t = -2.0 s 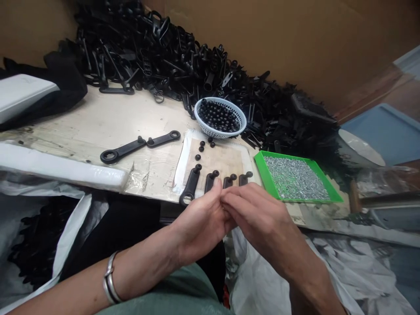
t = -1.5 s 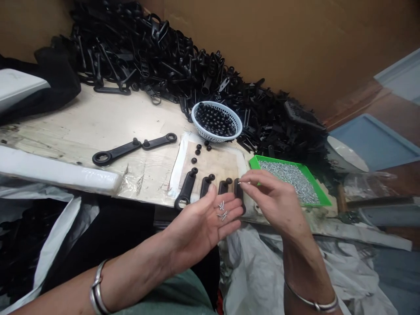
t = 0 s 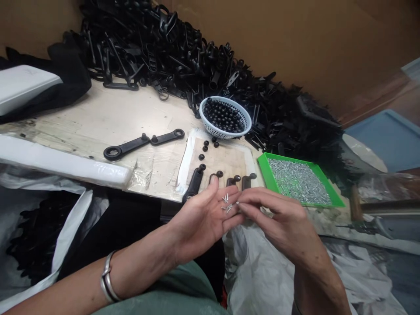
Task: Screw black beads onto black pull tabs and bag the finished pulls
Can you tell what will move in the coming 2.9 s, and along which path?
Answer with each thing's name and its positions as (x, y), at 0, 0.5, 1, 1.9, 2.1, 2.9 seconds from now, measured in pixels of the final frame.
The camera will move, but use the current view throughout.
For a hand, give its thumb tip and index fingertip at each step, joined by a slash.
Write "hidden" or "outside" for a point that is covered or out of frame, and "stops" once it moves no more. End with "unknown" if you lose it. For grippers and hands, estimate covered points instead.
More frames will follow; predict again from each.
handful of small silver screws: (227, 204) (221, 210) (215, 203) (215, 204) (215, 210) (214, 212)
left hand: (217, 176)/(241, 188) (215, 181)/(239, 194) (206, 175)/(232, 186) (206, 177)/(238, 185) (208, 180)/(240, 194) (207, 182)/(235, 198)
right hand: (244, 204)/(239, 208) (241, 181)/(233, 179) (225, 171)/(218, 172) (225, 191)/(218, 193) (219, 173)/(216, 176) (214, 163)/(210, 164)

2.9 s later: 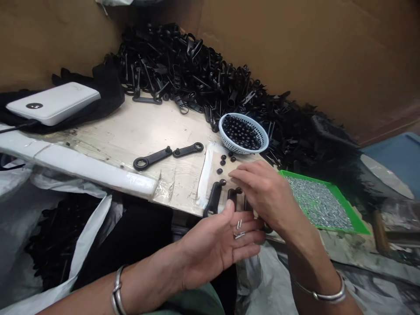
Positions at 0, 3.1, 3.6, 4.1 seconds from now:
left hand: (232, 199)/(259, 216) (259, 244)/(279, 234) (263, 245)/(278, 235) (261, 247)/(275, 233)

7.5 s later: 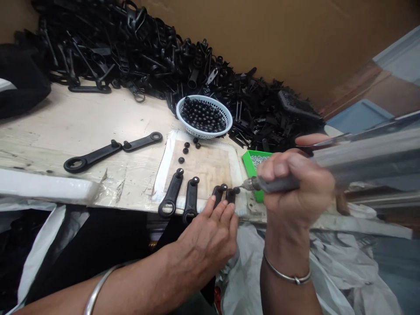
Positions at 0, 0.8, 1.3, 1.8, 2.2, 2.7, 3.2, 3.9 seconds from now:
black pull tab: (191, 200) (191, 200) (191, 200) (191, 200) (191, 200) (190, 186) (191, 189) (190, 194)
black pull tab: (218, 193) (217, 194) (217, 193) (217, 194) (217, 195) (213, 209) stops
black pull tab: (231, 197) (230, 197) (231, 196) (230, 196) (230, 196) (226, 215) stops
gray electric screwdriver: (341, 166) (309, 160) (302, 160) (289, 146) (327, 165) (362, 212) (335, 195) (285, 156)
left hand: (226, 233)/(238, 214) (227, 233)/(238, 214) (228, 235)/(239, 215) (231, 232)/(238, 213) (228, 233)/(238, 213) (188, 233)/(207, 212) (181, 228)/(201, 214) (185, 235)/(202, 218)
right hand: (292, 158)/(310, 142) (263, 158)/(277, 144) (257, 156)/(273, 145) (240, 153)/(250, 149) (279, 153)/(298, 135) (326, 187)/(355, 182) (274, 177)/(296, 157) (227, 153)/(244, 136)

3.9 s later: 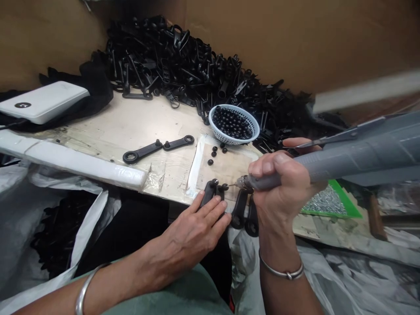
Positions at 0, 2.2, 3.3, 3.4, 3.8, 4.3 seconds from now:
gray electric screwdriver: (335, 163) hidden (291, 149) (289, 149) (279, 141) (275, 132)

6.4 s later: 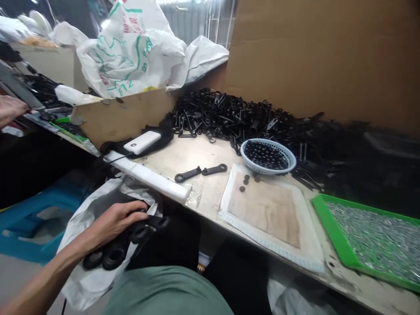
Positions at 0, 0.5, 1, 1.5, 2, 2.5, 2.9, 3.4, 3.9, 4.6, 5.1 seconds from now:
black pull tab: (188, 175) (188, 175) (193, 172) (194, 164) (238, 205) (235, 214) stops
black pull tab: (215, 170) (215, 170) (215, 170) (212, 170) (278, 208) (269, 214) (271, 213) (271, 213) (271, 207) (270, 215) (269, 214)
black bead: (242, 189) (242, 189) (242, 189) (242, 189) (242, 189) (244, 187) (251, 188) (280, 221) (284, 201) (276, 206) (275, 206)
left hand: (148, 211)/(149, 214) (139, 202)/(138, 206) (191, 176)/(191, 176) (195, 169)/(197, 162) (233, 211)/(237, 204) (237, 187)/(241, 192) (249, 189)/(255, 186) (274, 220)/(287, 212) (267, 232)/(276, 223) (267, 246)/(278, 233) (266, 245)/(277, 233)

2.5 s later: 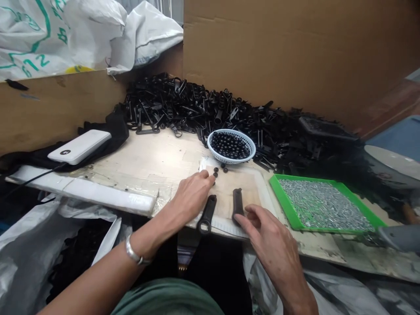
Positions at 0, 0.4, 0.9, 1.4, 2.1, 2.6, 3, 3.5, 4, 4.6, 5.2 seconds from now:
black pull tab: (207, 214) (207, 214) (207, 214) (207, 214) (207, 214) (207, 214) (207, 214) (212, 205) stops
black pull tab: (238, 205) (239, 206) (239, 206) (238, 197) (239, 205) (238, 205) (236, 205) (233, 227) stops
black bead: (213, 182) (219, 182) (247, 212) (249, 189) (243, 196) (242, 195) (243, 195) hidden hidden hidden hidden
black bead: (215, 174) (215, 174) (215, 174) (215, 174) (215, 174) (215, 174) (215, 174) (217, 180) (220, 189) (217, 196) (215, 196)
left hand: (206, 185)/(211, 189) (218, 185)/(223, 181) (242, 214)/(252, 203) (238, 223)/(244, 212) (238, 237)/(246, 221) (238, 237)/(245, 221) (239, 236)/(244, 224) (203, 233)/(209, 227) (206, 229)/(215, 222) (209, 231)/(217, 221) (209, 230)/(216, 221)
right hand: (237, 215)/(245, 213) (252, 208)/(249, 206) (253, 208)/(243, 205) (251, 190)/(249, 186) (246, 195)/(242, 193) (243, 197)/(244, 198) (242, 199)/(242, 191) unknown

